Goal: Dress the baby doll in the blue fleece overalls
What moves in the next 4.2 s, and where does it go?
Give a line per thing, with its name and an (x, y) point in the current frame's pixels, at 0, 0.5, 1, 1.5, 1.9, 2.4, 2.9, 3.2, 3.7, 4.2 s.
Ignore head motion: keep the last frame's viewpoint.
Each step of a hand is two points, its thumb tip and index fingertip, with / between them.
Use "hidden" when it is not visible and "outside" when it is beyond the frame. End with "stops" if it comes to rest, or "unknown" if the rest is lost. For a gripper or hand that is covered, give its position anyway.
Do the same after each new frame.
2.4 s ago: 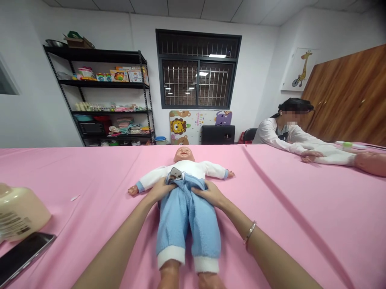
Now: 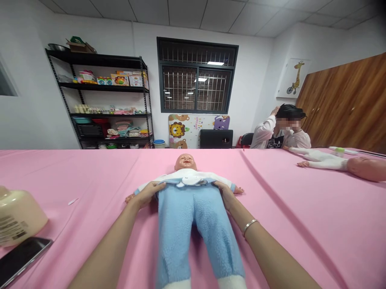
left hand: (168, 185)/(172, 184) (171, 177)/(171, 177) (185, 185)/(185, 181) (163, 178)/(161, 172) (170, 181)/(171, 178) (166, 179)/(167, 178) (167, 176)/(160, 182) (171, 180)/(164, 183) (179, 183)/(179, 178) (180, 185)/(180, 178)

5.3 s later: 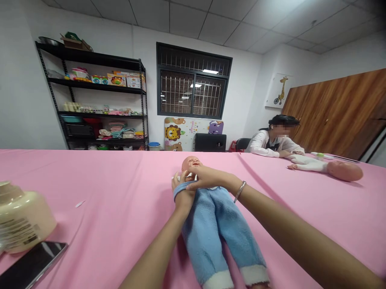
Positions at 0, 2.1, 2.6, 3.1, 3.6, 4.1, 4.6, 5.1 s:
blue fleece overalls: (215, 217) (207, 214) (210, 213) (203, 213) stops
right hand: (186, 189)/(186, 180) (182, 164)/(183, 167) (211, 167)/(212, 172) (218, 184)/(217, 183) (224, 190)/(219, 176) (224, 190)/(220, 177) (227, 184)/(223, 174) (222, 182)/(219, 186)

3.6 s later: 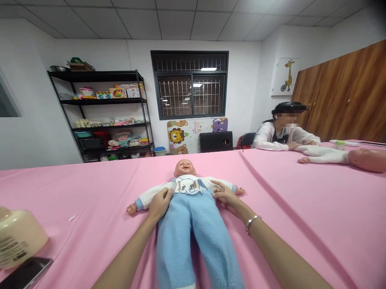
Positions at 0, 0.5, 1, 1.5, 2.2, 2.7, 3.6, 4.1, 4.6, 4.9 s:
left hand: (173, 189)/(171, 198) (179, 189)/(176, 185) (171, 193)/(172, 191) (170, 192)/(173, 191) (171, 190)/(173, 190) (171, 188)/(173, 188) (168, 188)/(168, 188) (200, 177)/(203, 177) (203, 185)/(208, 181) (198, 183)/(202, 176)
right hand: (213, 196)/(211, 181) (214, 196)/(211, 181) (216, 190)/(214, 178) (212, 187)/(211, 192) (211, 192)/(214, 189) (212, 186)/(211, 185) (206, 187)/(205, 180) (200, 192)/(204, 177) (205, 191)/(204, 180) (218, 188)/(219, 180)

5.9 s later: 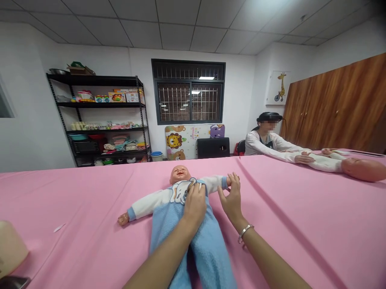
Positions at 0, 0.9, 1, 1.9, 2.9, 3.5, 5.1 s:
left hand: (200, 194)/(206, 190) (202, 191)/(205, 192) (203, 191)/(205, 192) (208, 193)/(212, 193) (206, 193)/(209, 192) (201, 192)/(202, 188) (187, 169)/(195, 172)
right hand: (221, 187)/(228, 174) (210, 192)/(209, 179) (210, 192)/(207, 179) (214, 198)/(205, 183) (210, 198)/(204, 183) (206, 196)/(204, 194) unknown

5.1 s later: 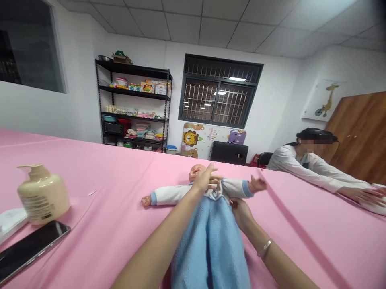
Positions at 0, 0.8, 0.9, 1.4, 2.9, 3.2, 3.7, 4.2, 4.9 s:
blue fleece overalls: (209, 231) (208, 220) (207, 220) (207, 224) (209, 229) stops
left hand: (214, 167)/(220, 172) (223, 180)/(224, 175) (218, 178)/(221, 177) (211, 181)/(212, 180) (197, 205)/(194, 204) (195, 196)/(196, 194) (191, 194)/(190, 202) (187, 205)/(185, 202) (190, 198)/(186, 204)

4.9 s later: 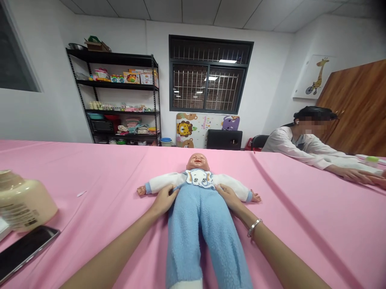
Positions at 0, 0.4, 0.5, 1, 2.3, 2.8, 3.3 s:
blue fleece overalls: (201, 216) (201, 216) (200, 217) (192, 209) (196, 207) (194, 209) (193, 210)
left hand: (181, 188)/(179, 194) (183, 189)/(181, 195) (183, 187)/(182, 190) (172, 180)/(170, 186) (174, 188)/(174, 183) (173, 181)/(170, 187) (168, 186)/(169, 182)
right hand: (214, 185)/(213, 191) (215, 187)/(212, 189) (215, 189)/(211, 188) (226, 181)/(226, 189) (167, 280)/(179, 282) (191, 212)/(192, 192) (210, 189)/(210, 195)

